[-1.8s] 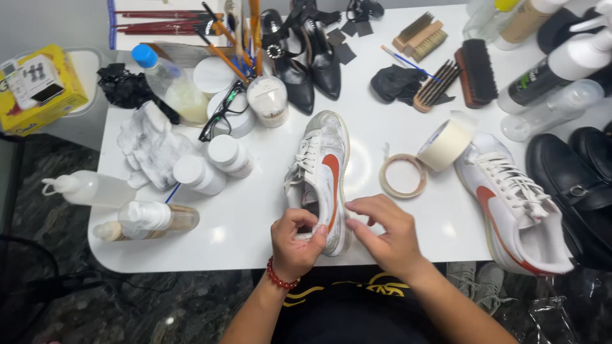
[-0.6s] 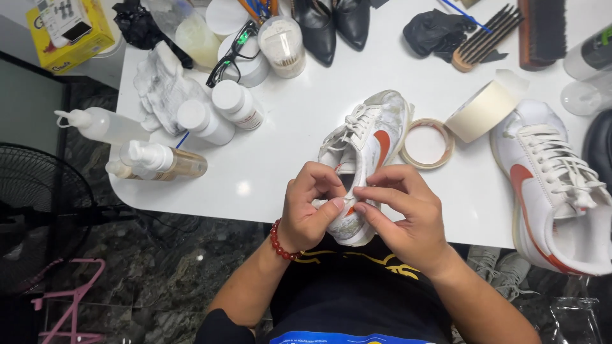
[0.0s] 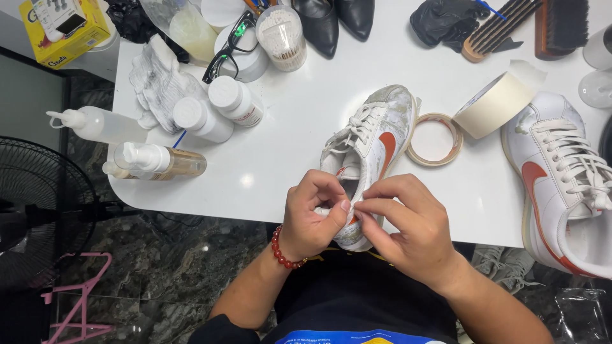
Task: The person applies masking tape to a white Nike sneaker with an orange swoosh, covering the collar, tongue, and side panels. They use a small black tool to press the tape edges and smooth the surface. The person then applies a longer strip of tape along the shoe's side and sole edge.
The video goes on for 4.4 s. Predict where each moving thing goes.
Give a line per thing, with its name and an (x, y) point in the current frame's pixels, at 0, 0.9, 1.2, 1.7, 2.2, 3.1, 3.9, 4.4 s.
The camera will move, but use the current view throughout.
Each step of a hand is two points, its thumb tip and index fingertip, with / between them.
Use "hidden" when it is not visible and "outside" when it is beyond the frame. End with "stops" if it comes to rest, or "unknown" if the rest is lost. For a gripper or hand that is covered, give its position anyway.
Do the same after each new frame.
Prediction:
white Nike sneaker with orange swoosh and worn grey patches: (368, 158) (363, 129) (361, 131) (360, 135) (358, 136) (355, 136) (353, 138) (349, 136)
left hand: (347, 202)/(338, 190) (350, 195)/(345, 176) (348, 196)/(352, 175) (349, 204)/(352, 179) (346, 202)/(345, 178) (344, 206)/(342, 185) (342, 203)/(334, 182) (342, 213)/(337, 183)
right hand: (361, 213)/(360, 204) (360, 202)/(367, 195) (359, 207)/(363, 197) (359, 210)/(363, 200) (357, 211)/(359, 203) (351, 213)/(353, 206) stops

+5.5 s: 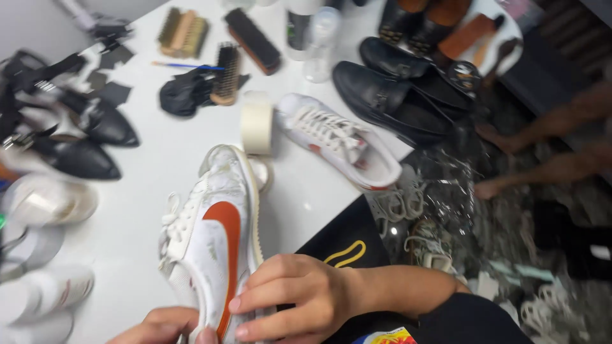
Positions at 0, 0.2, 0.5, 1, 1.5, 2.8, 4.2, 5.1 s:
white Nike sneaker with orange swoosh and worn grey patches: (212, 250) (267, 230) (246, 239) outside outside outside outside outside
left hand: (205, 322)/(169, 323) (246, 281)/(222, 270) (245, 278)/(226, 262) outside outside outside outside outside
right hand: outside/(244, 323) (295, 328)/(278, 316) (266, 322)/(257, 312) outside outside outside outside outside

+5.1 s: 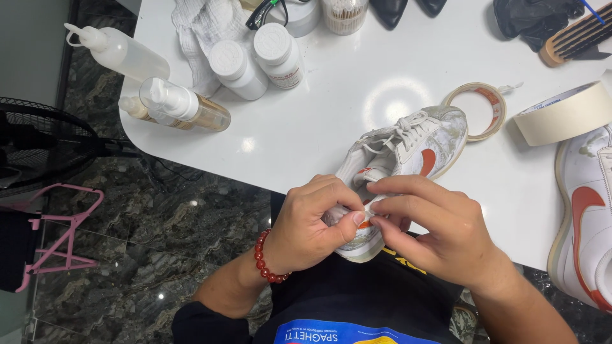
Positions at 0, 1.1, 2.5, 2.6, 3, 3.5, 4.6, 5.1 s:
white Nike sneaker with orange swoosh and worn grey patches: (394, 175) (404, 159) (409, 155) (409, 155) (411, 153) (406, 163) (400, 156) (384, 136)
left hand: (360, 217)/(359, 213) (368, 215)/(367, 187) (371, 223)/(372, 180) (370, 222)/(373, 180) (369, 219)/(363, 180) (359, 219)/(356, 179) (371, 236)/(362, 219) (365, 226)/(363, 208)
right hand: (379, 221)/(377, 206) (372, 214)/(381, 210) (377, 225)/(387, 215) (376, 226)/(384, 215) (369, 220)/(383, 213) (392, 225)/(402, 221) (395, 230)/(402, 228) (408, 220)/(414, 218)

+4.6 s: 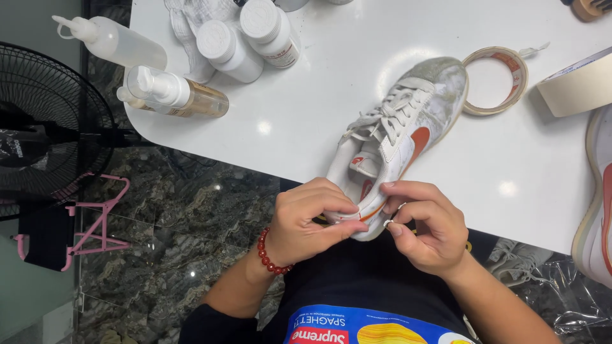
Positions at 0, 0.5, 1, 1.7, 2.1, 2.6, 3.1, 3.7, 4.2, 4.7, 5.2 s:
white Nike sneaker with orange swoosh and worn grey patches: (395, 143) (378, 123) (386, 123) (403, 124) (408, 122) (414, 120) (419, 113) (420, 113) (416, 111) (417, 108) (406, 101)
left hand: (364, 229)/(354, 212) (361, 218)/(357, 199) (361, 209)/(357, 200) (366, 214)/(374, 191) (388, 214)/(395, 185) (399, 213)/(406, 189) (410, 211)/(411, 187) (410, 209)/(406, 187) (398, 204)/(398, 185) (399, 202)/(400, 188) (375, 181)/(368, 171)
right hand: (391, 221)/(399, 219) (407, 210)/(414, 207) (391, 219)/(395, 216) (405, 215)/(406, 210) (410, 219)/(411, 213) (415, 217)/(419, 210) (418, 212)/(424, 206) (412, 208)/(422, 206) (411, 207)/(429, 193) (409, 200)/(425, 192) (417, 192)/(434, 160)

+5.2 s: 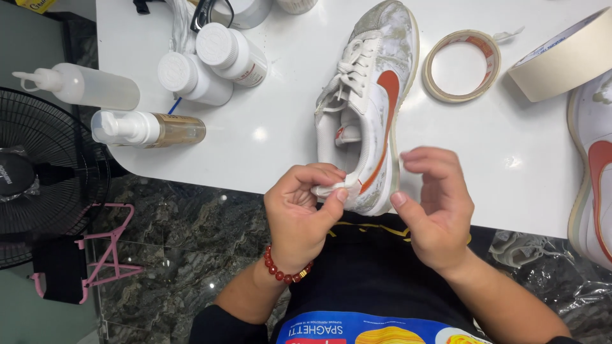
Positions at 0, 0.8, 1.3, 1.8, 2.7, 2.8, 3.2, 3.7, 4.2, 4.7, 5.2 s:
white Nike sneaker with orange swoosh and worn grey patches: (366, 113) (354, 118) (351, 115) (353, 134) (356, 150) (358, 150) (368, 160) (375, 180) (365, 213) (351, 182) (347, 181)
left hand: (347, 194)/(338, 184) (349, 195)/(341, 174) (351, 199)/(357, 181) (376, 214)/(355, 190) (377, 188)/(367, 178) (377, 201)/(365, 188) (361, 224)/(372, 187) (365, 237)/(380, 192) (351, 271)/(364, 223) (351, 271)/(355, 232) (363, 286)/(350, 238)
right hand: (390, 200)/(402, 167) (362, 212)/(392, 149) (371, 212)/(390, 143) (384, 207)/(395, 143) (378, 224)/(397, 140) (380, 225)/(402, 141) (393, 226)/(410, 145) (402, 231)/(417, 158) (380, 289)/(408, 212) (369, 272)/(390, 254) (367, 270)/(390, 258)

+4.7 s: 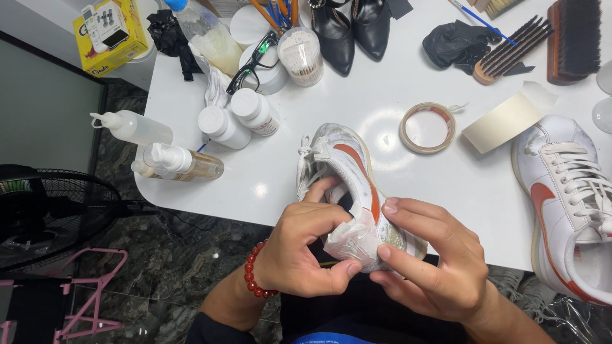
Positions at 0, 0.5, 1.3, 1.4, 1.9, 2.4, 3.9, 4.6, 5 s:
white Nike sneaker with orange swoosh and worn grey patches: (352, 194) (349, 194) (365, 222) (380, 226) (381, 231) (377, 217) (363, 218) (353, 219) (354, 216)
narrow roll of masking tape: (427, 127) (427, 127) (427, 127) (427, 127) (427, 127) (427, 127) (411, 253) (408, 268) (390, 259)
left hand: (351, 268)/(355, 235) (361, 280)/(350, 240) (377, 268)/(368, 222) (373, 259)/(363, 214) (378, 183)/(382, 164) (381, 165)/(378, 145) (368, 175)/(360, 168) (345, 206)/(360, 189) (353, 210)/(354, 187)
right hand: (366, 269)/(382, 244) (364, 269)/(383, 249) (389, 277)/(399, 211) (405, 269)/(403, 198) (413, 171)/(395, 157) (422, 164)/(398, 154) (432, 284)/(424, 268) (447, 296)/(434, 285) (411, 296)/(414, 277)

